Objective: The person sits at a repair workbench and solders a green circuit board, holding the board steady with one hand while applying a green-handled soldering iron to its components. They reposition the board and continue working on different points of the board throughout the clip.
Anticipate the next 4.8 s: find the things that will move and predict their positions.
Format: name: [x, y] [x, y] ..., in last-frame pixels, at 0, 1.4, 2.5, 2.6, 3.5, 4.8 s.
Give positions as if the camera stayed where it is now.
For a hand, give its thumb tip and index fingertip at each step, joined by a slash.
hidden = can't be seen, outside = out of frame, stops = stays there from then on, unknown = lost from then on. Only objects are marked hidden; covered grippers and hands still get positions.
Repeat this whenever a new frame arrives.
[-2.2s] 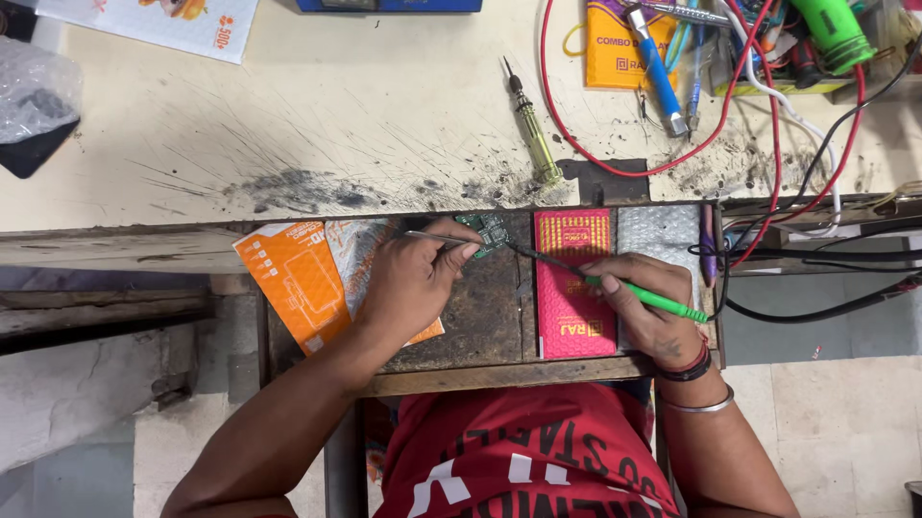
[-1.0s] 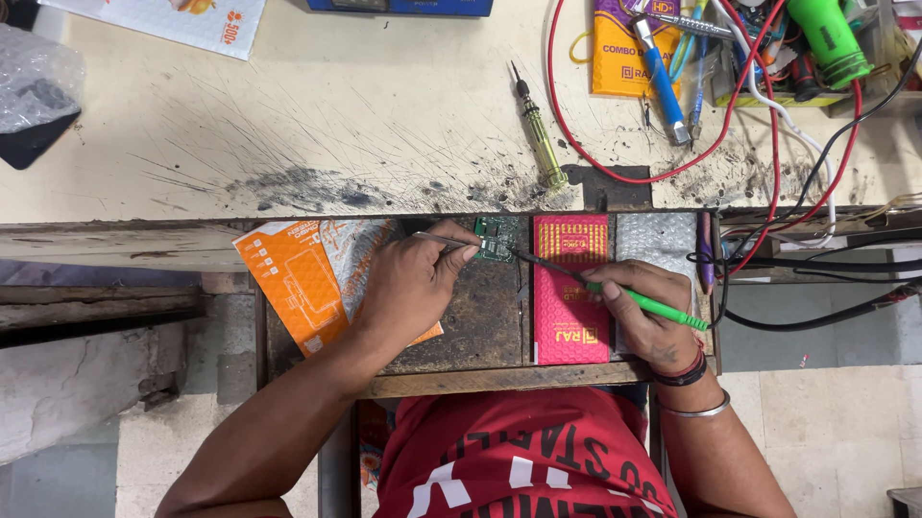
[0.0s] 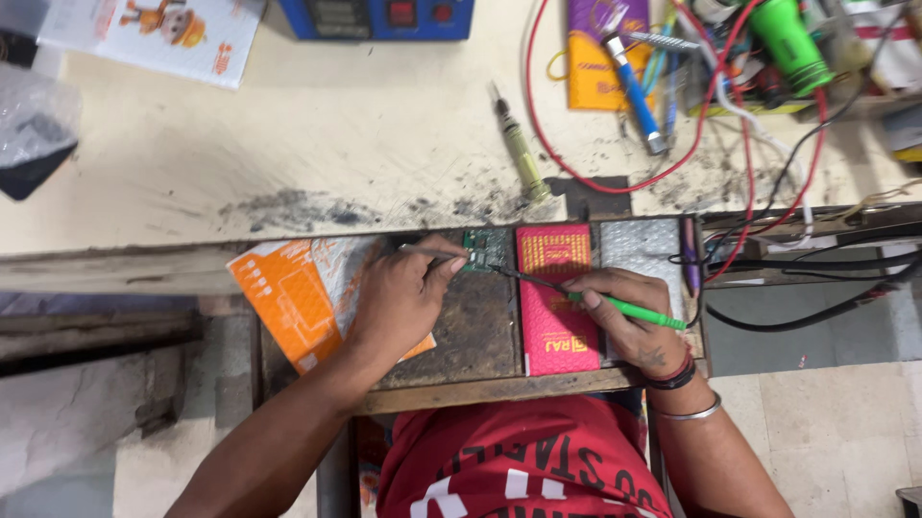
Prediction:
green-handled soldering iron: [599, 301] [581, 289] [598, 306] stops
metal tweezers: [434, 252] [386, 243] [418, 251] [418, 254] [431, 255] [432, 255]
left hand: [459, 262]/[457, 259] [424, 246]/[422, 243] [445, 260]/[448, 257] [449, 261]/[451, 259] [463, 261]/[461, 257] [463, 260]/[461, 259]
right hand: [586, 293]/[574, 288] [567, 286]/[552, 281] [579, 300]/[567, 293] stops

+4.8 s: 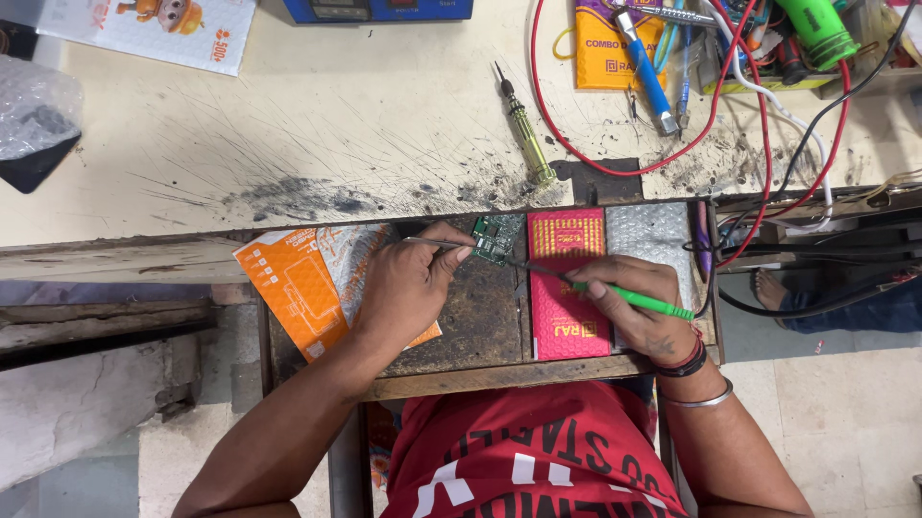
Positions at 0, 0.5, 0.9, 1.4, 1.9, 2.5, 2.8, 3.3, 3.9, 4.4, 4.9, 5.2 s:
green-handled soldering iron: [605, 289] [606, 283] [607, 281] [596, 281] [595, 275] [594, 271] [596, 265] [599, 264] [601, 265] [598, 274] [610, 284] [610, 286]
metal tweezers: [438, 242] [438, 242] [437, 240] [429, 235] [429, 227] [430, 223] [433, 220] [438, 220] [433, 223] [432, 226] [436, 234] [439, 239]
left hand: [469, 247]/[468, 246] [468, 248]/[465, 246] [464, 249]/[465, 245] [458, 242]/[459, 240] [457, 235]/[456, 233] [457, 234]/[458, 233] [462, 234]/[459, 230] [467, 232]/[462, 227] [462, 234]/[461, 231] [460, 238]/[460, 234] [464, 245]/[464, 240] [469, 248]/[467, 244]
right hand: [592, 284]/[578, 278] [594, 277]/[582, 270] [591, 274]/[581, 269] [582, 277]/[569, 270] [582, 271]/[568, 265] [581, 265]/[568, 260] [586, 260]/[573, 255] [591, 259]/[577, 254] [590, 260]/[577, 254] [587, 270]/[574, 261] [597, 279]/[583, 271] [600, 280]/[586, 275]

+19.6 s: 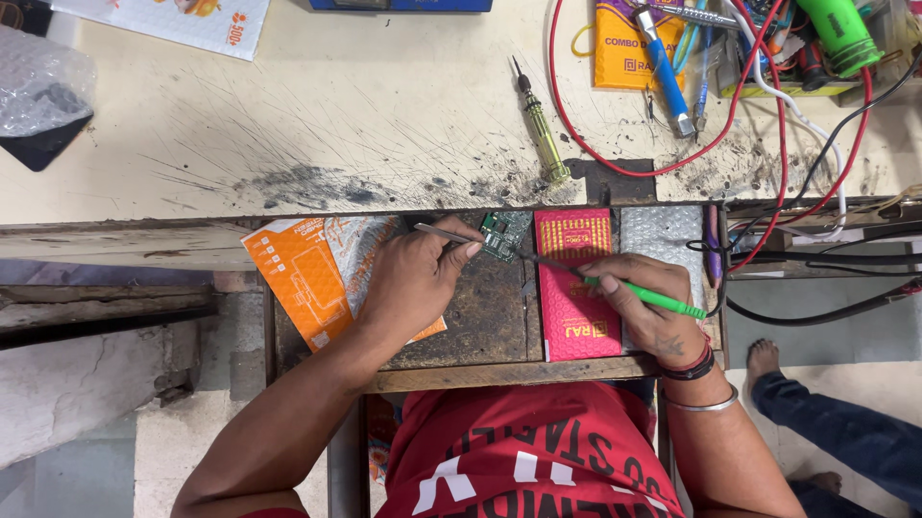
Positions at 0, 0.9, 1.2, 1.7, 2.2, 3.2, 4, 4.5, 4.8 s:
green circuit board: [504, 235] [504, 234] [504, 235] [505, 234] [502, 230] [494, 242] [501, 258] [510, 293] [504, 292]
green-handled soldering iron: [615, 285] [618, 287] [621, 287] [626, 285] [613, 284] [622, 287] [622, 296] [630, 315] [638, 317]
metal tweezers: [448, 233] [447, 233] [448, 233] [447, 232] [443, 230] [442, 245] [464, 261] [475, 280] [447, 274]
left hand: [477, 246]/[474, 244] [479, 245]/[474, 241] [478, 246]/[474, 241] [476, 248]/[473, 243] [473, 242]/[469, 236] [477, 248]/[479, 246] [484, 269]/[485, 264] [495, 293]/[495, 287] [482, 286]/[483, 280]
right hand: [604, 277]/[591, 272] [606, 279]/[593, 274] [608, 277]/[594, 274] [614, 276]/[601, 273] [603, 277]/[589, 271] [613, 281]/[599, 275] [607, 290]/[597, 283] [618, 310]/[608, 304] [624, 314]/[618, 304]

